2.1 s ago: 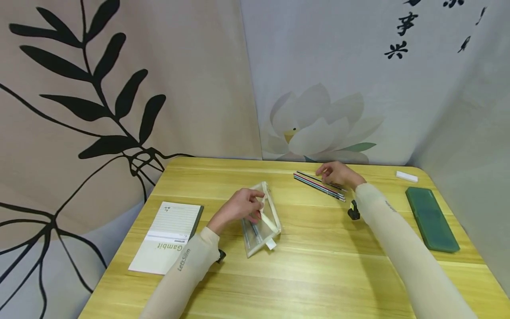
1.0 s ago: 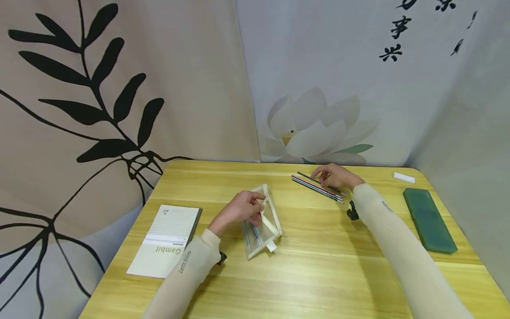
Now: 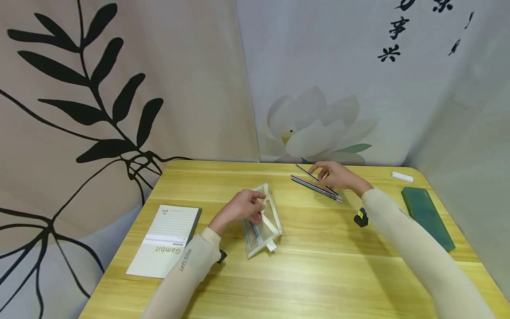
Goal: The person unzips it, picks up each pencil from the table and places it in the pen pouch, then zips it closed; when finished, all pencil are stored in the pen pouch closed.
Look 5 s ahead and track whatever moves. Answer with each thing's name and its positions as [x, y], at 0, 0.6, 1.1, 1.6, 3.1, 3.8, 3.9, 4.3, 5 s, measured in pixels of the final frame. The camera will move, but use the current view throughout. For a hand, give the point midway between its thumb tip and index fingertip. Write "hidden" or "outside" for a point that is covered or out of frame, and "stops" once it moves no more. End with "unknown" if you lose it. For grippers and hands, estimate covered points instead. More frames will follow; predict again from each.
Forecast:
black pencil: [318, 181] [290, 202] [280, 215] [275, 215] hidden hidden hidden hidden hidden
right hand: [309, 178] [282, 195] [272, 208] [267, 205] [260, 213] [261, 221] [262, 220] [271, 205] [304, 178]

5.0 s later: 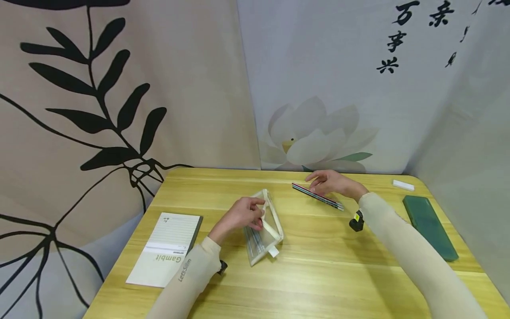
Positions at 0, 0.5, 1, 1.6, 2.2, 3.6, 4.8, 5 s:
red pencil: [318, 194] [318, 194] [318, 194] [318, 193] [319, 193] [316, 187] [283, 228] [278, 225]
right hand: [305, 185] [313, 187] [311, 189] [310, 190] [311, 191] [307, 184] [269, 217] [266, 214]

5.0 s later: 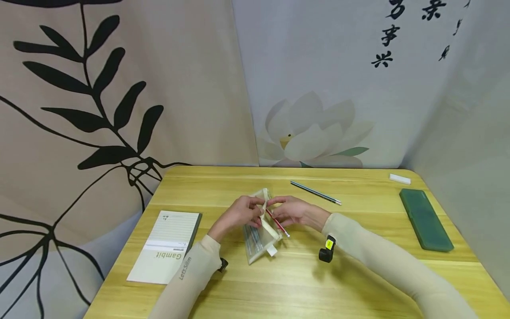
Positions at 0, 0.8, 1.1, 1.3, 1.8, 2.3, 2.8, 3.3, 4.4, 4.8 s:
right hand: [264, 210] [260, 210] [261, 212] [264, 209] [288, 188] [306, 178] [309, 184] stops

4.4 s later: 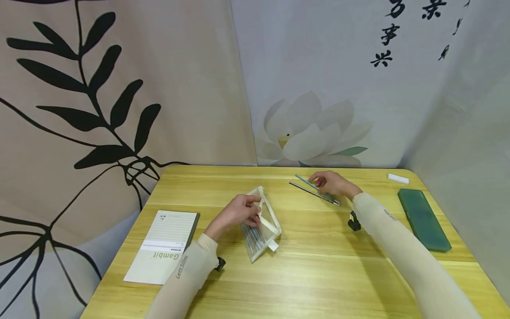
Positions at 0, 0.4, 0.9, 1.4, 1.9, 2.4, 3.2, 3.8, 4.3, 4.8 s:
light blue pencil: [317, 188] [318, 189] [317, 188] [317, 189] [308, 196] [291, 211] [276, 217] hidden hidden hidden
right hand: [308, 186] [309, 186] [309, 186] [307, 187] [298, 192] [281, 206] [266, 209] [261, 212] [262, 218] [263, 223]

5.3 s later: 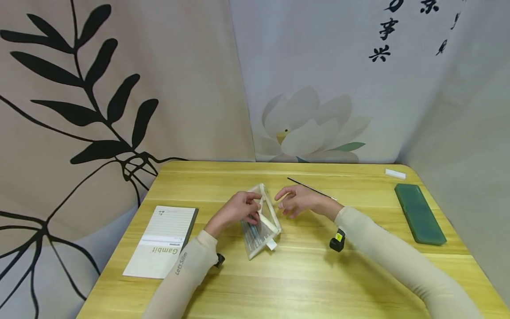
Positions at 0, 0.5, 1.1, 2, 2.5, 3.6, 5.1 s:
black pencil: [312, 189] [312, 189] [312, 189] [313, 189] [313, 189] [311, 194] [272, 209]
right hand: [273, 202] [296, 178] [304, 184] [304, 187] [304, 187] [300, 190] [263, 203]

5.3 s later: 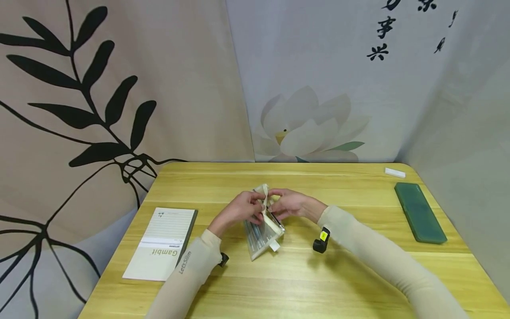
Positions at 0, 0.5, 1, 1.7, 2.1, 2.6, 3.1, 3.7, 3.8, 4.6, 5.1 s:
right hand: [261, 204] [261, 202] [260, 206] [260, 207] [260, 208] [261, 209] [268, 201] [267, 183] [265, 184] stops

